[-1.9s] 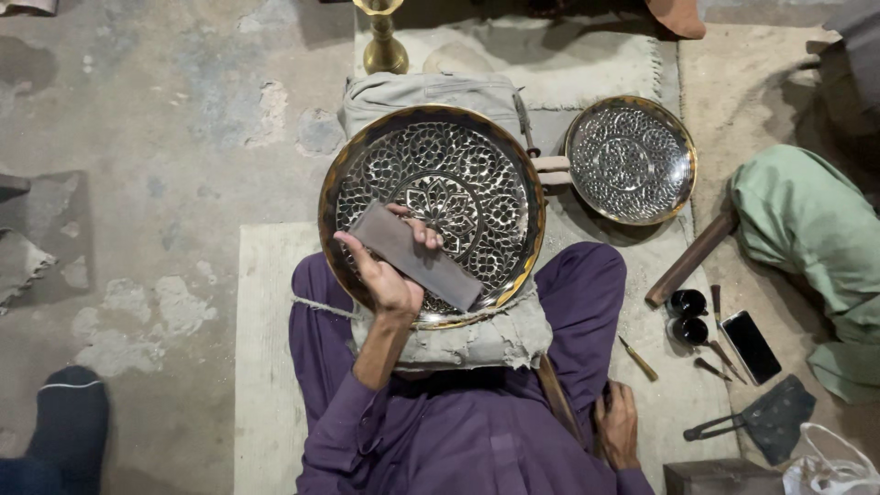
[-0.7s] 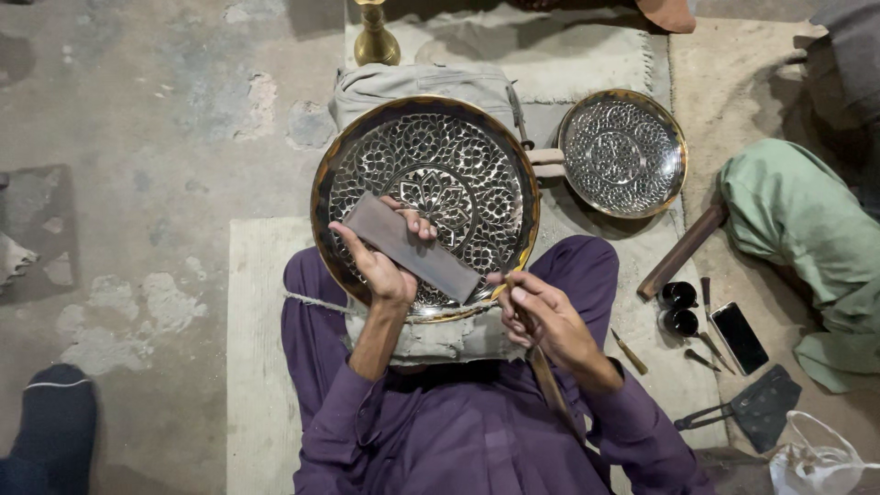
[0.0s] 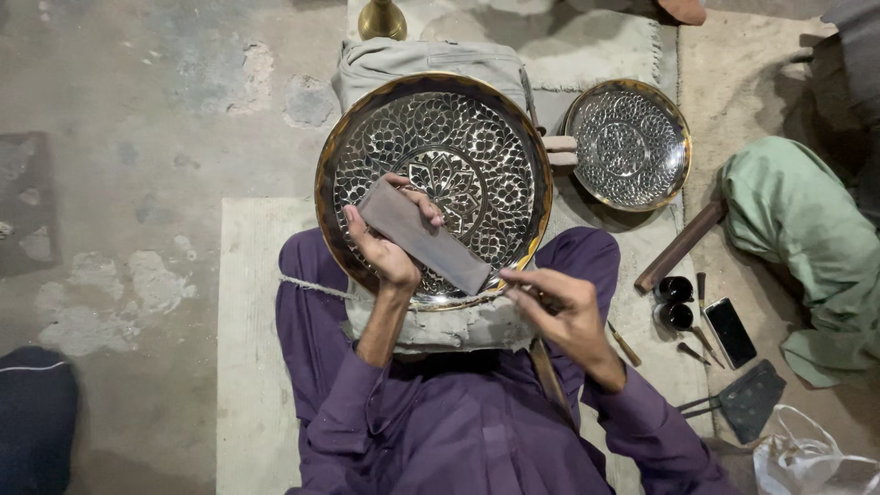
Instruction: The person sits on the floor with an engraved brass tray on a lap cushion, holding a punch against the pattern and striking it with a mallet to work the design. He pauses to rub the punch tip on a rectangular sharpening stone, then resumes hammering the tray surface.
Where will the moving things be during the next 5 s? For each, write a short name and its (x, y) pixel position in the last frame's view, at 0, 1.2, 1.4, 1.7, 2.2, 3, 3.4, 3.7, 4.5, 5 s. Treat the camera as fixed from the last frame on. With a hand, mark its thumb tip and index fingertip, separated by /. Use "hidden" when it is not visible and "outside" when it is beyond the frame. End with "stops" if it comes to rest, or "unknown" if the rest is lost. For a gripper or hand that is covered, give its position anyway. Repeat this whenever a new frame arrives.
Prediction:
small metal engraving punch: (529, 290) (511, 309) (516, 313) (498, 300) (502, 308) (492, 303) (496, 305) (480, 297) (476, 302) (469, 296)
left hand: (343, 208)/(405, 188) (355, 212)/(410, 198) (357, 214)/(412, 199) (357, 213)/(411, 198) (355, 215)/(409, 203) (353, 216)/(409, 203) (354, 215)/(408, 204) (347, 216)/(400, 203) stops
right hand: (514, 298)/(506, 273) (492, 306)/(483, 289) (500, 313)/(492, 296) (487, 305)/(480, 288) (487, 307)/(479, 290) (477, 303)/(470, 285) (479, 302)/(473, 285) (467, 299)/(460, 282) stops

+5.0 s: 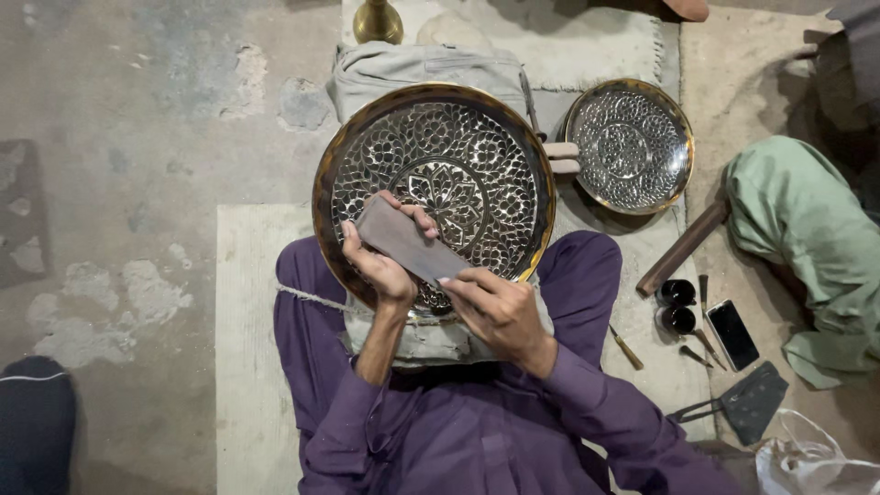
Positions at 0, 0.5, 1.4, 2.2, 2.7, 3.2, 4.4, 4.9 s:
small metal engraving punch: (469, 300) (491, 313) (504, 323) (486, 310) (503, 329) (505, 327) (502, 324) (510, 331)
right hand: (462, 305)/(456, 289) (474, 309)/(467, 292) (483, 314)/(477, 298) (470, 305)/(463, 289) (479, 316)/(474, 302) stops

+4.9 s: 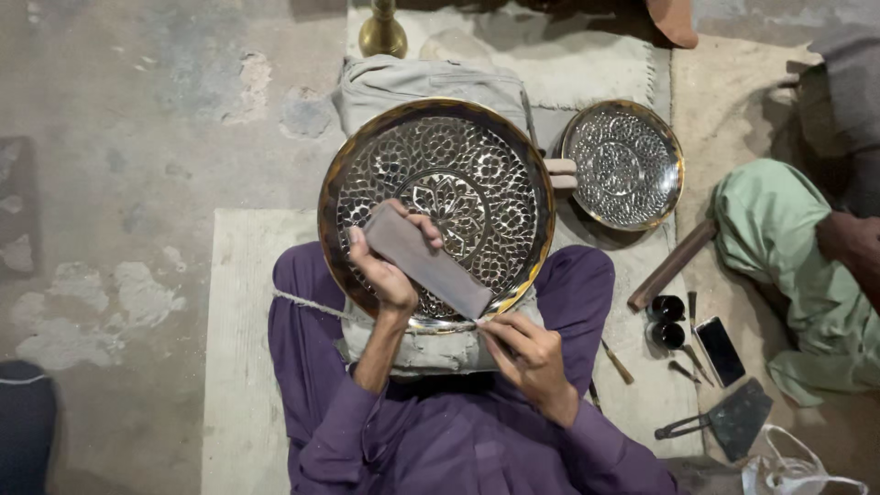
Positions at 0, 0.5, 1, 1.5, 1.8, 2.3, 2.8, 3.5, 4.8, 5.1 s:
small metal engraving punch: (503, 342) (498, 334) (482, 313) (469, 304) (501, 335) (488, 322) (475, 313) (500, 343) (497, 338) (467, 311)
right hand: (477, 328)/(474, 313) (475, 324)/(471, 310) (464, 308)/(460, 293) (455, 303)/(452, 289) (479, 325)/(474, 310) (468, 317)/(464, 301) (460, 308)/(454, 295) (476, 328)/(473, 316) (478, 328)/(472, 313) (456, 313)/(450, 296)

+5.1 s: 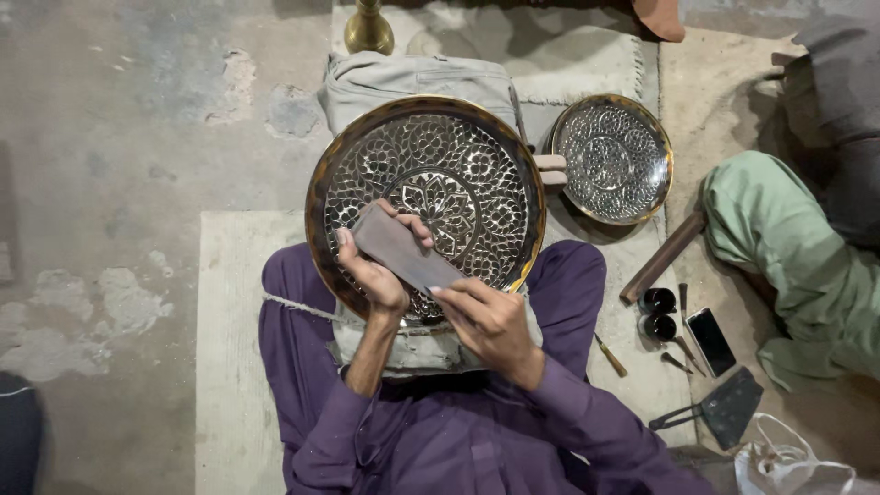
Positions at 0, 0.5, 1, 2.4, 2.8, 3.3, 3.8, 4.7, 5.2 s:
small metal engraving punch: (461, 309) (471, 317) (486, 333) (498, 338) (499, 337) (497, 332) (487, 323) (482, 319) (467, 302)
right hand: (450, 312)/(444, 295) (457, 313)/(452, 298) (466, 323)/(463, 310) (472, 324)/(470, 310) (475, 321)/(471, 309) (475, 322)/(473, 308) (466, 314)/(464, 302) (465, 313)/(462, 300) (448, 296)/(443, 282)

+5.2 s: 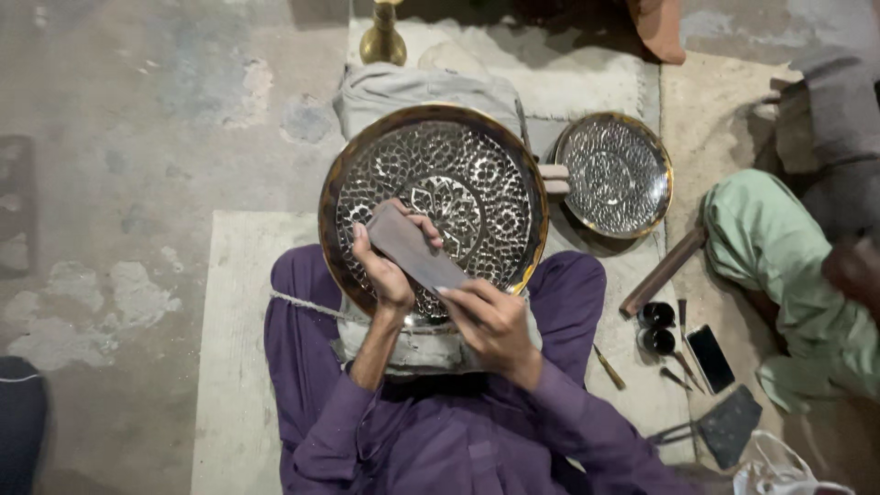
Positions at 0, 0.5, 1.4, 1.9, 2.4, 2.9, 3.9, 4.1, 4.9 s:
small metal engraving punch: (467, 309) (513, 327) (499, 330) (486, 318) (469, 311) (471, 319) (493, 341) (463, 311) (487, 335)
right hand: (450, 303)/(445, 289) (494, 328)/(493, 306) (473, 323)/(474, 309) (464, 310)/(466, 298) (453, 309)/(452, 297) (452, 312)/(451, 297) (467, 327)/(468, 313) (445, 304)/(445, 291) (463, 323)/(464, 310)

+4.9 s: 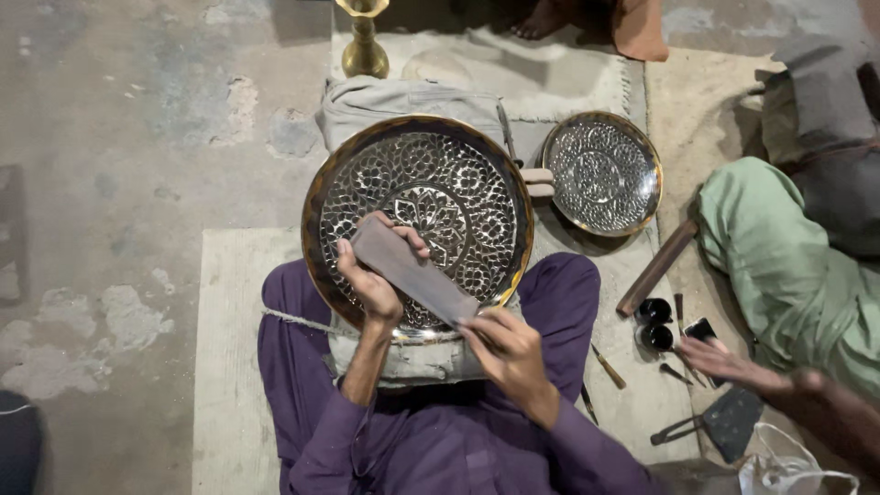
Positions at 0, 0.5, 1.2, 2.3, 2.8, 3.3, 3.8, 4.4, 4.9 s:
small metal engraving punch: (485, 340) (475, 330) (481, 336) (464, 322) (458, 318) (458, 317) (462, 321) (496, 349) (497, 348)
right hand: (461, 329)/(461, 316) (454, 323)/(455, 311) (458, 327)/(460, 313) (448, 320)/(448, 308) (442, 314)/(442, 302) (442, 315)/(444, 303) (446, 317)/(444, 303) (468, 334)/(467, 321) (469, 335)/(471, 323)

